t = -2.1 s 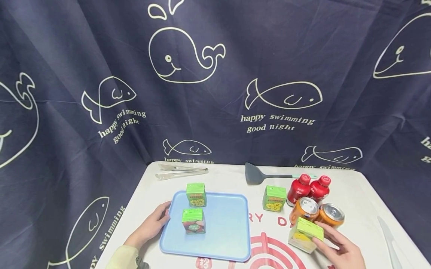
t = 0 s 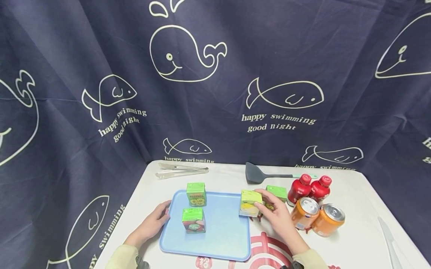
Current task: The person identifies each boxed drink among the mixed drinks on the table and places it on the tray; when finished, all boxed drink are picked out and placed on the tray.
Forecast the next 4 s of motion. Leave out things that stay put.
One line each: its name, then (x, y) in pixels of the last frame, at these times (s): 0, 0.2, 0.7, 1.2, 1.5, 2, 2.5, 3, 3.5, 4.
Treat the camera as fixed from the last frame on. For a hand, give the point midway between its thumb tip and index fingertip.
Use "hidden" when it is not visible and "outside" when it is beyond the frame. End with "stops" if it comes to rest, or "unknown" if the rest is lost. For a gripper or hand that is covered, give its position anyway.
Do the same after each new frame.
yellow juice box: (251, 203) (246, 202) (236, 198) (228, 196) (226, 195) stops
right hand: (259, 198) (254, 196) (243, 192) (235, 189) (232, 189) (232, 188) (232, 189) (239, 187) (253, 187) (265, 187)

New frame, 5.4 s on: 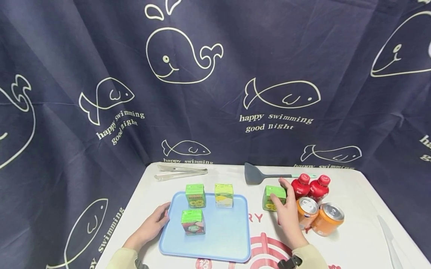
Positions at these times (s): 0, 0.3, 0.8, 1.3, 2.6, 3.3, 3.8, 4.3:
green juice box with yellow fruit print: (274, 198) (274, 198) (274, 198) (273, 199) (269, 201) (260, 203) (247, 208) (236, 214)
right hand: (281, 187) (283, 187) (286, 190) (284, 192) (278, 195) (268, 198) (255, 203) (242, 208)

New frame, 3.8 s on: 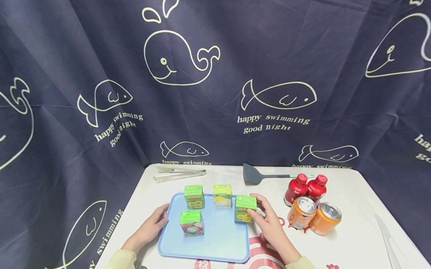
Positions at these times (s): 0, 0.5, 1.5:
green juice box with yellow fruit print: (245, 208) (234, 215) hidden
right hand: (253, 203) (240, 208) unknown

